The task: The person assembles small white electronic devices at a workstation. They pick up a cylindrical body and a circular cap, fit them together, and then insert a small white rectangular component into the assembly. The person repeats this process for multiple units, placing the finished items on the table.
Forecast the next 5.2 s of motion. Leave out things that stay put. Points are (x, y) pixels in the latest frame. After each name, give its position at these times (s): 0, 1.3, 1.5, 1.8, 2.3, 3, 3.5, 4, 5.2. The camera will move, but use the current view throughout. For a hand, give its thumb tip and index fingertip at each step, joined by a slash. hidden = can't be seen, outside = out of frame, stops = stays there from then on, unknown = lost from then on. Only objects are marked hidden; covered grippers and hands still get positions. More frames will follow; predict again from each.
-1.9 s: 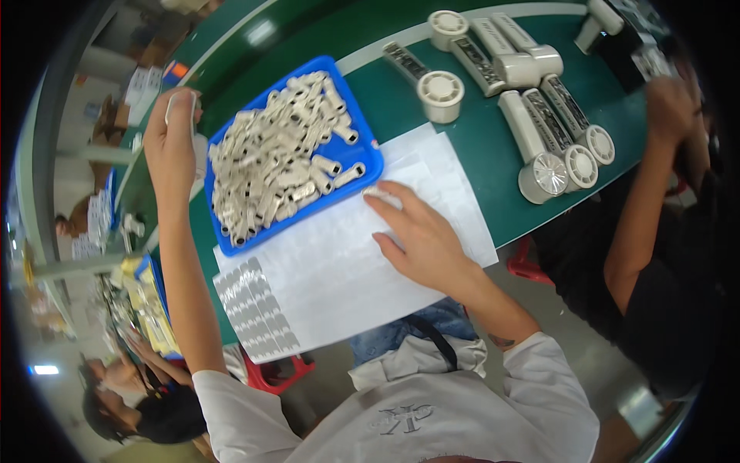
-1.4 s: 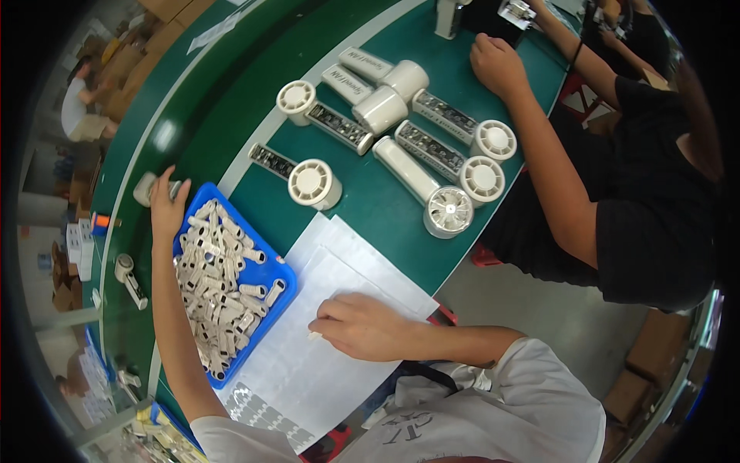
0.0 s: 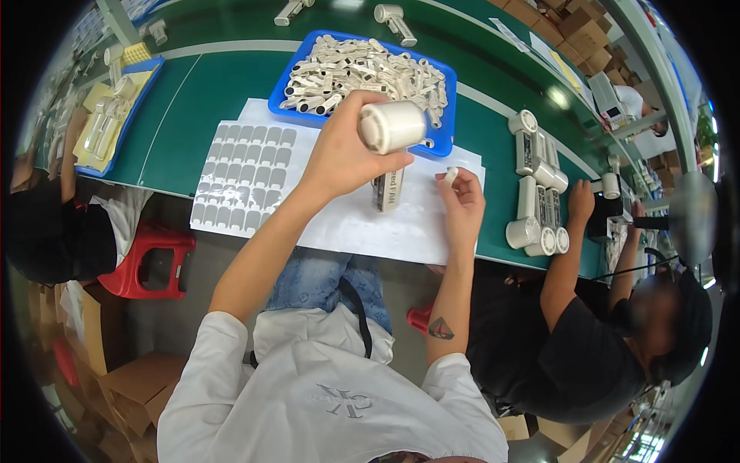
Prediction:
white handheld fan: (391, 150) (368, 185) (385, 182) (385, 179) (386, 178) (384, 178) stops
small white cover panel with black circle: (450, 176) (431, 183) (425, 192) (408, 178) (402, 177) (394, 176) (398, 174) (398, 177) (394, 179)
left hand: (403, 156)/(383, 101) (342, 191)/(363, 159) (361, 189)/(369, 166) (374, 192)/(380, 167) stops
right hand: (441, 181)/(450, 165) (436, 190)/(429, 183) (432, 185)/(421, 179) (414, 176)/(411, 165) (408, 188)/(408, 175) (407, 187)/(397, 171) (410, 187)/(405, 168) (407, 187)/(404, 171) (394, 188)/(399, 173)

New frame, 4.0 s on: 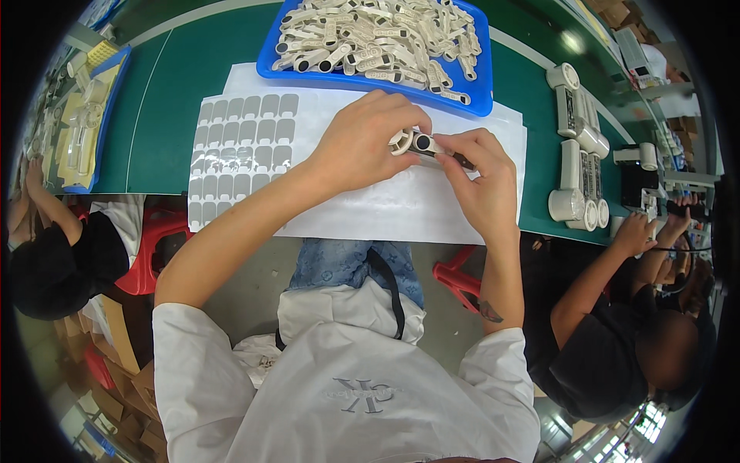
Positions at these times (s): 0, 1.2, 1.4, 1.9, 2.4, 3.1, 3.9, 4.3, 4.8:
white handheld fan: (416, 146) (410, 145) (409, 144) (415, 139) (389, 131) (389, 131) (395, 140) (407, 138) (402, 131)
small white cover panel with black circle: (431, 145) (427, 147) (427, 146) (442, 143) (504, 193) (507, 213) (457, 143) (425, 140) (415, 129)
left hand: (411, 159)/(421, 130) (408, 160)/(414, 131) (408, 158)/(414, 132) (411, 153)/(418, 126) (454, 198)/(464, 185) (465, 214)/(469, 200) (382, 155)/(398, 118) (394, 149)/(411, 123) (390, 142)/(409, 117)
right hand: (443, 157)/(439, 138) (427, 158)/(432, 140) (424, 156)/(431, 135) (438, 157)/(446, 135) (511, 209)/(496, 174) (508, 227)/(499, 192) (455, 161)/(462, 136) (436, 155)/(432, 135) (434, 145)/(428, 129)

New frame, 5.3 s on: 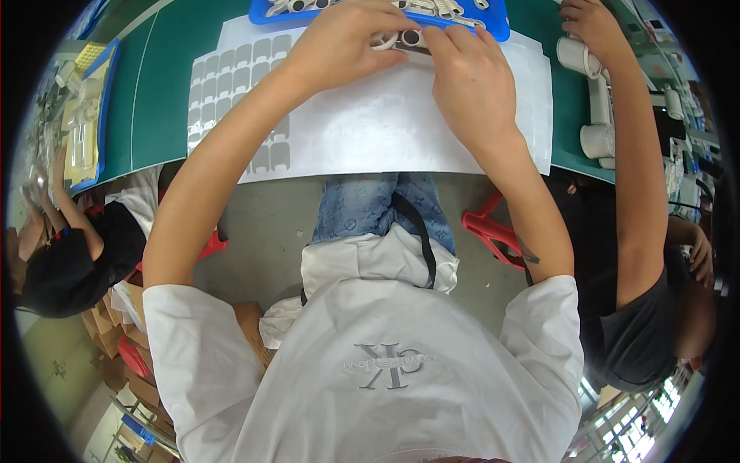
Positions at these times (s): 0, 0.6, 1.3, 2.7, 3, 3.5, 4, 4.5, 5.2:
white handheld fan: (402, 42) (411, 80) (417, 72) (498, 243) (494, 245) (473, 171) (423, 81) (419, 78) (425, 71)
small white cover panel with black circle: (416, 38) (412, 94) (417, 83) (515, 244) (513, 249) (497, 182) (427, 97) (422, 91) (426, 84)
left hand: (398, 57)/(414, 26) (397, 91)/(408, 61) (415, 87)/(414, 50) (511, 137)/(517, 155) (506, 145)/(511, 160) (439, 74)/(446, 62) (406, 95)/(416, 57) (413, 91)/(414, 56) (410, 88)/(410, 50)
right hand: (436, 52)/(431, 42) (422, 102)/(419, 56) (423, 91)/(427, 50) (569, 361)/(518, 264) (553, 359)/(519, 273) (582, 240)/(509, 156) (445, 104)/(435, 63) (436, 101)/(440, 60) (438, 92)/(449, 42)

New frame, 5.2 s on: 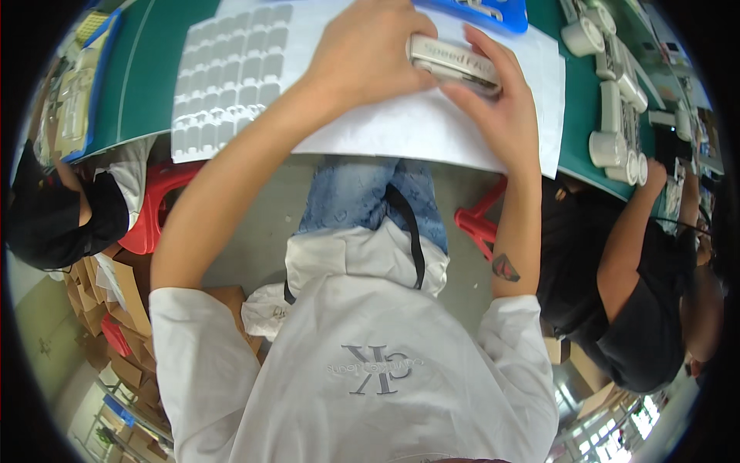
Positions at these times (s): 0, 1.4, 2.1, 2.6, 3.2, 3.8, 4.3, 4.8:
white handheld fan: (439, 59) (165, 58) (268, 15) (478, 82) stops
gray sticker: hidden (264, 88) (439, 54) (540, 87) (520, 74) (517, 75) (515, 74) (497, 77)
left hand: (421, 76)/(426, 36) (151, 33)/(142, 20) (327, 13)/outside (504, 106)/(512, 74) stops
right hand: (451, 83)/(469, 33) (278, 114)/(270, 99) (443, 60)/(459, 49) (536, 91)/(564, 61) (524, 84)/(546, 58) (524, 86)/(546, 58) (518, 85)/(541, 57) (511, 87)/(535, 53)

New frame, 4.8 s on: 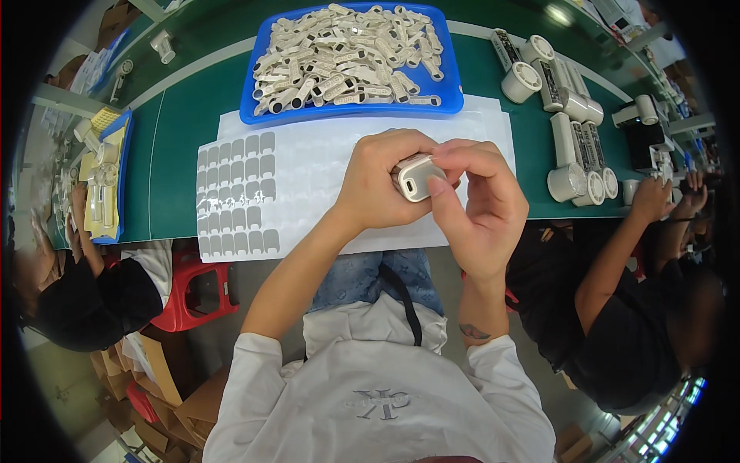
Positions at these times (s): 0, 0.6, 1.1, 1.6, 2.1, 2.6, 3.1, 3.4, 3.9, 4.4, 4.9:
white handheld fan: (417, 177) (323, 138) outside outside outside stops
white handheld fan: (516, 69) (516, 69) (516, 69) (516, 69) (518, 72) (503, 50) (306, 139) (316, 175) (370, 166) (378, 156) (382, 157)
gray sticker: (422, 177) (319, 140) outside hidden hidden hidden hidden hidden hidden hidden hidden
left hand: (441, 188)/(437, 167) (363, 158)/(355, 133) outside outside (515, 60)/(495, 45) (495, 67)/(493, 39) (279, 208)/(287, 157) (279, 221)/(298, 192) (320, 190)/(349, 176) (350, 189)/(365, 140) (346, 191)/(374, 140)
right hand: (429, 186)/(437, 155) (454, 160)/(451, 149) (418, 193)/(424, 182) (426, 196)/(428, 189) (434, 187)/(437, 183) (436, 179)/(436, 179) (450, 169)/(448, 164) (411, 90)/(410, 78) (393, 81)/(390, 78) (387, 87)/(389, 80) unknown

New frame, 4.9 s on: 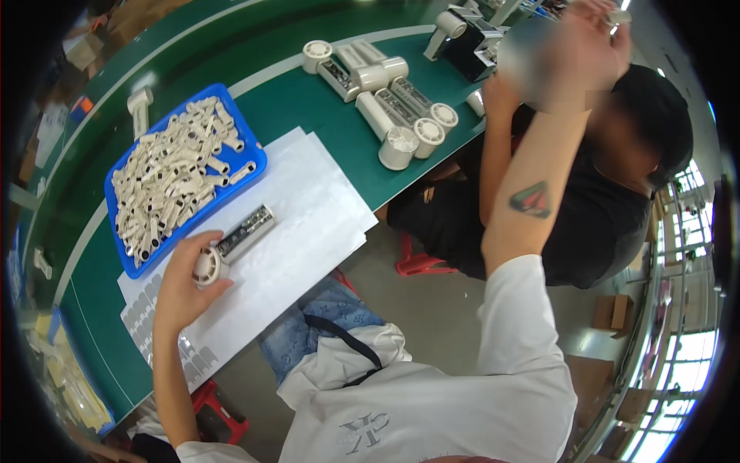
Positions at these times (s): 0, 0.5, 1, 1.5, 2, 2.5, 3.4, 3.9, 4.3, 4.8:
white handheld fan: (231, 245) (207, 258) (207, 258) (207, 258) (218, 253) (213, 252) (233, 244) (253, 246) (251, 254) (256, 245)
small white cover panel with black circle: (619, 19) (259, 156) (237, 262) (267, 297) (234, 233) (224, 240) (236, 237) (253, 256) (256, 262) (261, 254)
left hand: (225, 288)/(216, 238) (229, 277)/(201, 223) (238, 288)/(215, 255) (263, 323)/(236, 280) (229, 268)/(216, 231) (223, 260)/(213, 234) (237, 255)/(225, 232) (247, 272)/(238, 260) (254, 266)/(240, 244) (259, 256)/(241, 233)
right hand: (620, 29)/(614, 11) (277, 173)/(269, 120) (272, 259)/(258, 233) (295, 284)/(268, 271) (249, 235)/(235, 226) (242, 241)/(228, 234) (251, 234)/(240, 227) (265, 259)/(241, 229) (266, 264)/(241, 235) (268, 254)/(247, 223)

